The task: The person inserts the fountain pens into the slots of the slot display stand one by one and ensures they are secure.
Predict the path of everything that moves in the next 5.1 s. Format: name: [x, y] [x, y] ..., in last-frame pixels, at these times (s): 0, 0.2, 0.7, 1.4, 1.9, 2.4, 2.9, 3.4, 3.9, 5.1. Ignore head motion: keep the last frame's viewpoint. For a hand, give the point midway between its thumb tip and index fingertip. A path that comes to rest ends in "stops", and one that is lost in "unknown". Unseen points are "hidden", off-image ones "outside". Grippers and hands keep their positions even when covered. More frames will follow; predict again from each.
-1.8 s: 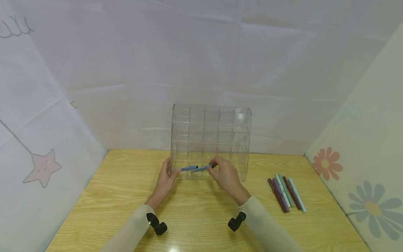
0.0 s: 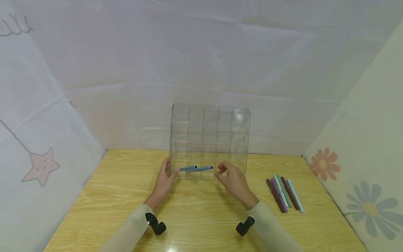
right hand: [211, 172] [215, 172] [223, 174] [235, 174] [249, 174] [257, 176] [263, 178] [265, 182] [265, 184] [260, 181]

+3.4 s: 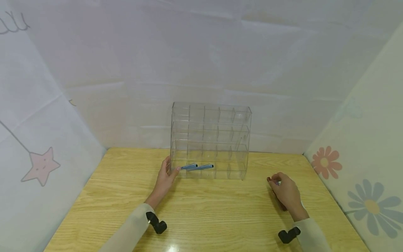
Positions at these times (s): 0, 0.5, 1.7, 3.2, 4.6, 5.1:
brown fountain pen: [276, 194] [276, 194] [272, 192] [272, 189] [267, 178] [266, 178]
right hand: [266, 181] [266, 182] [261, 179] [261, 174] [265, 168] [265, 167]

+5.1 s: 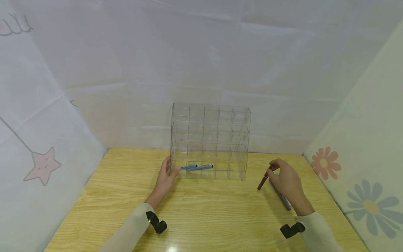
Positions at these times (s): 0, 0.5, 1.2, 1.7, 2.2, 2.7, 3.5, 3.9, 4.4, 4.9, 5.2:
brown fountain pen: [265, 178] [263, 176] [258, 171] [253, 169] [250, 166] [241, 163] [231, 161] [228, 161] [227, 162] [224, 164] [222, 165]
right hand: [264, 167] [263, 165] [259, 163] [254, 164] [250, 162] [243, 159] [236, 158] [233, 158] [228, 160] [225, 161] [223, 163]

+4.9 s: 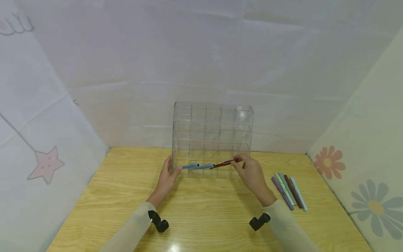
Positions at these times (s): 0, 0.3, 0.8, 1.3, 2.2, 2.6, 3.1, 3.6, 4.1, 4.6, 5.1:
brown fountain pen: [225, 163] [224, 164] [220, 166] stops
right hand: [227, 161] [225, 162] [221, 164] [219, 165] [221, 167] [221, 167] [225, 168] [240, 168] [268, 163] [278, 166] [277, 169]

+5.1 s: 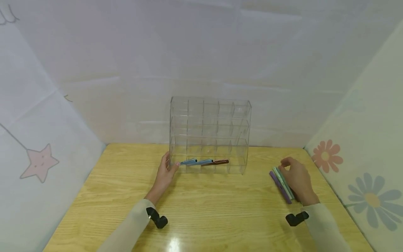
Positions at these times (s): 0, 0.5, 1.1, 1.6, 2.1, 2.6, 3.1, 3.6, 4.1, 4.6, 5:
purple fountain pen: [280, 188] [280, 188] [280, 188] [278, 187] [277, 188] [278, 186] [278, 184] [275, 180] [275, 173] [273, 171] [272, 169]
right hand: [275, 165] [272, 172] [269, 176] [266, 175] [264, 175] [267, 172] [268, 169] [269, 165] [272, 161] stops

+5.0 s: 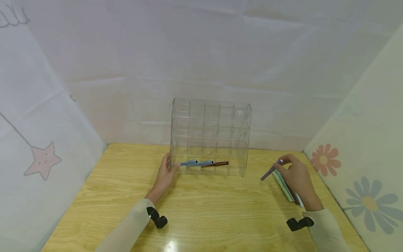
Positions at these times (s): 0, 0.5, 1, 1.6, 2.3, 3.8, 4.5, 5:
purple fountain pen: [271, 170] [271, 169] [269, 167] [265, 162] [253, 158] [234, 163] [232, 164] [231, 164]
right hand: [271, 163] [271, 163] [270, 160] [268, 156] [256, 153] [235, 160] [232, 162] [232, 163]

